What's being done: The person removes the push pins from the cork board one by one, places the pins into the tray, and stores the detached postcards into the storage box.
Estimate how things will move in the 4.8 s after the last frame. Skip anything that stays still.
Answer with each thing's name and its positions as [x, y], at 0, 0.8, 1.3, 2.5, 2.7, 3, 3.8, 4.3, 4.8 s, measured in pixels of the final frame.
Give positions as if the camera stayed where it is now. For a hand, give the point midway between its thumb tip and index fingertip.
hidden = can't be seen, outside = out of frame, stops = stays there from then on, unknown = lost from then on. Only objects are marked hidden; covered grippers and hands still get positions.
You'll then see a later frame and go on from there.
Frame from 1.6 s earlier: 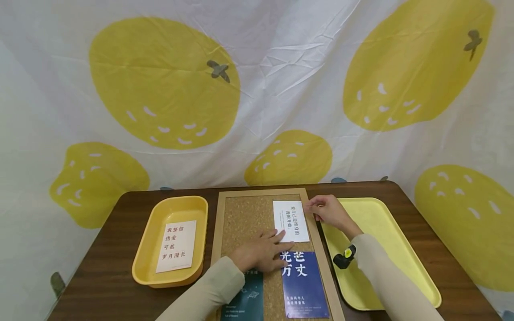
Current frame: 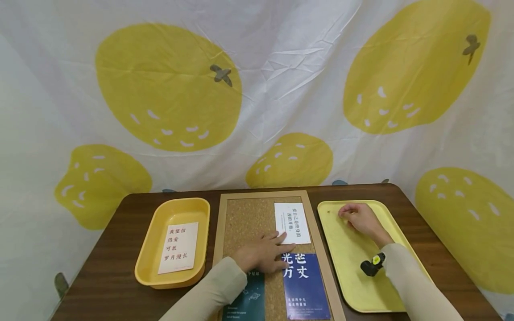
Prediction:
right hand: [339, 211] [338, 212] [337, 212] [335, 212] [335, 211] [336, 208] [325, 204] [312, 204] [301, 204]

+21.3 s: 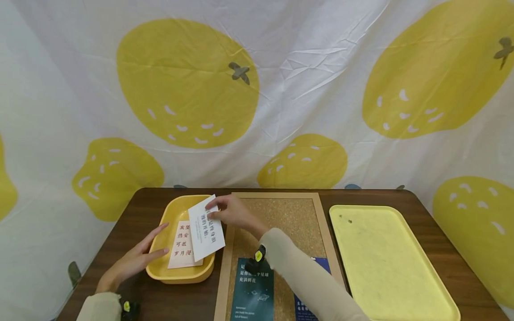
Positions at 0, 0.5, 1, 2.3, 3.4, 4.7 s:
white postcard with black text: [206, 228] [201, 232] [194, 233] [193, 236] [193, 240] [193, 246]
right hand: [213, 210] [207, 214] [201, 216] [200, 218] [199, 219] [205, 220]

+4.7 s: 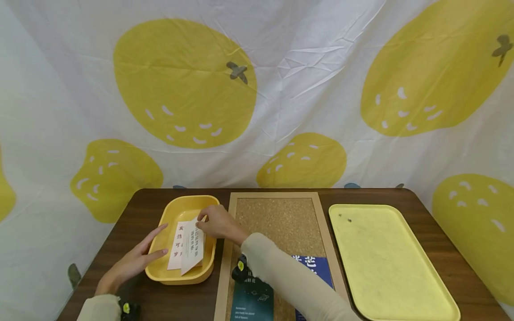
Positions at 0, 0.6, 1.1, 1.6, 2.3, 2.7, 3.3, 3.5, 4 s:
right hand: [204, 220] [204, 220] [205, 219] [213, 218] [234, 221] [247, 230] [258, 248] [258, 254] [257, 260]

